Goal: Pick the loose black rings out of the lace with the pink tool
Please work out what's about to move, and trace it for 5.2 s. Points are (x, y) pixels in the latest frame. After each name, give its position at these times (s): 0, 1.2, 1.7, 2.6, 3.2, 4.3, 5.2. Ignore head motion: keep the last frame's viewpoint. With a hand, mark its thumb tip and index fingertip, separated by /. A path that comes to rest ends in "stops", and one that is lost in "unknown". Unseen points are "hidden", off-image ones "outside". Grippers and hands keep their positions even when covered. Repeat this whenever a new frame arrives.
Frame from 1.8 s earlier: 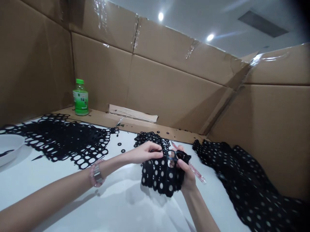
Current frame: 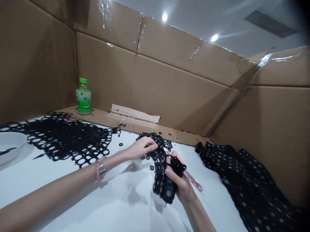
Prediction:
black perforated lace strip: (167, 177) (164, 172) (162, 176) (166, 167) (170, 176) (166, 172) (174, 174)
pink pen-like tool: (190, 177) (188, 171) (187, 177) (187, 175) (190, 175) (189, 172) (197, 174)
left hand: (158, 147)/(157, 150) (163, 151)/(163, 160) (152, 145)/(153, 150) (167, 160)/(164, 149) (147, 145)/(143, 149) (166, 156)/(162, 160) (147, 138)/(147, 142)
right hand: (168, 167)/(173, 165) (166, 162)/(170, 160) (165, 168)/(170, 164) (166, 160)/(178, 163) (172, 163)/(177, 162) (168, 160)/(177, 161) (180, 165)/(182, 162)

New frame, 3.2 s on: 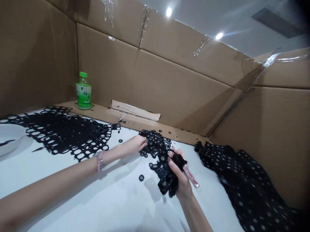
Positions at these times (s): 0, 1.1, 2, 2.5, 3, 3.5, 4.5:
black perforated lace strip: (168, 173) (165, 169) (172, 172) (186, 163) (187, 162) (179, 178) (132, 198)
pink pen-like tool: (189, 173) (188, 170) (196, 172) (208, 170) (211, 171) (199, 166) (139, 178)
left hand: (146, 142)/(142, 146) (165, 154)/(161, 157) (146, 136)/(146, 139) (133, 218)/(153, 208) (129, 159)/(126, 136) (145, 149)/(140, 138) (98, 204)/(94, 197)
right hand: (171, 160)/(176, 160) (167, 158)/(176, 159) (179, 163)/(181, 160) (193, 153)/(194, 151) (198, 153)/(199, 152) (182, 159)/(182, 156) (118, 177)/(127, 183)

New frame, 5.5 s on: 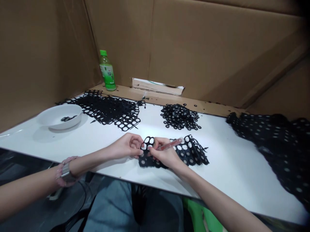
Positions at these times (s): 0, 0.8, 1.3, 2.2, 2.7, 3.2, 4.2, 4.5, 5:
pink pen-like tool: (169, 145) (177, 142) (177, 142) (185, 142) (187, 143) (184, 142) (188, 143) (187, 143) (192, 142)
left hand: (146, 154)/(143, 149) (146, 154)/(142, 149) (147, 153)/(144, 144) (160, 159)/(151, 154) (162, 161)/(151, 157) (161, 157)/(152, 156) (162, 152)/(155, 150) (163, 152)/(157, 152) (159, 148)/(155, 150)
right hand: (150, 147)/(158, 151) (161, 147)/(168, 148) (160, 145)/(167, 148) (166, 139)/(176, 146) (176, 134)/(176, 144) (167, 144)/(175, 149) (172, 143)/(178, 150) (170, 143)/(177, 150) (177, 140)/(184, 147)

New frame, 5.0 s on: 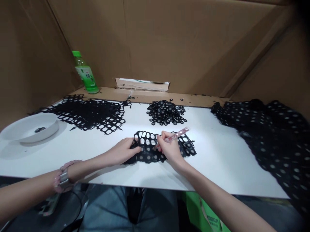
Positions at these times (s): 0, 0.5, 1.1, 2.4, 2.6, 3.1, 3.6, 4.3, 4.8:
black perforated lace strip: (157, 148) (159, 148) (159, 148) (160, 147) (161, 147) (160, 147) (161, 146) stops
pink pen-like tool: (173, 137) (173, 137) (173, 137) (178, 139) (179, 139) (172, 144) (187, 138) (181, 138) (191, 137)
left hand: (142, 147)/(139, 149) (145, 148)/(142, 148) (148, 148)/(144, 147) (153, 148)/(147, 148) (153, 148)/(146, 148) (154, 149)/(149, 149) (152, 145)/(150, 146) (156, 147)/(152, 147) (158, 145)/(154, 142)
right hand: (159, 137)/(166, 143) (157, 139)/(164, 144) (157, 139)/(163, 145) (161, 143)/(167, 145) (161, 143)/(167, 145) (157, 145)/(163, 149) (170, 135)/(177, 141) (163, 141)/(169, 145) (172, 134)/(179, 139)

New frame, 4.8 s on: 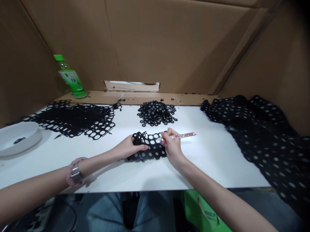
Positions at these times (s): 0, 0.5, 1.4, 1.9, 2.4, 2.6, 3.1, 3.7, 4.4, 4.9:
pink pen-like tool: (179, 136) (175, 136) (178, 136) (180, 137) (175, 137) (168, 140) (180, 135) (179, 136) (172, 140) (180, 136)
left hand: (147, 146)/(144, 144) (149, 147)/(144, 145) (147, 145)/(144, 143) (154, 144)/(147, 142) (153, 145)/(149, 145) (152, 145)/(149, 147) (152, 142)/(147, 143) (155, 146)/(145, 145) (154, 146)/(146, 148) (152, 145)/(145, 145)
right hand: (161, 134)/(168, 138) (158, 140)/(163, 142) (160, 137)/(166, 140) (163, 139)/(167, 142) (160, 140)/(165, 143) (157, 142)/(162, 146) (163, 139)/(169, 141) (162, 136)/(167, 141) (158, 140)/(165, 145) (162, 136)/(168, 141)

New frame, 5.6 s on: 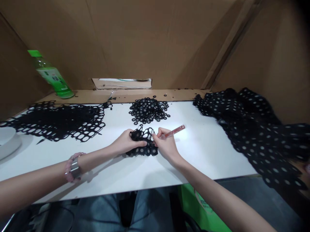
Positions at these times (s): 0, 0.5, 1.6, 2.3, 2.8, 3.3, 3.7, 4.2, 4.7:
black perforated lace strip: (144, 142) (144, 140) (141, 140) (131, 147) (96, 162) (98, 164) (97, 165) stops
pink pen-like tool: (171, 133) (168, 130) (161, 136) (179, 131) (170, 131) (163, 132) (164, 131) (162, 129) (161, 131)
left hand: (148, 143)/(140, 145) (146, 144)/(141, 143) (145, 144)/(143, 142) (128, 143)/(130, 150) (87, 141)/(90, 134) (142, 141)/(135, 137) (140, 136)/(135, 138) (140, 140)/(136, 142) (140, 139)/(136, 141)
right hand: (154, 134)/(160, 139) (152, 134)/(158, 138) (148, 137)/(154, 142) (160, 123)/(167, 132) (152, 124)/(160, 131) (147, 128)/(153, 136) (147, 130)/(153, 135) (148, 134)/(153, 136) (145, 134)/(150, 138)

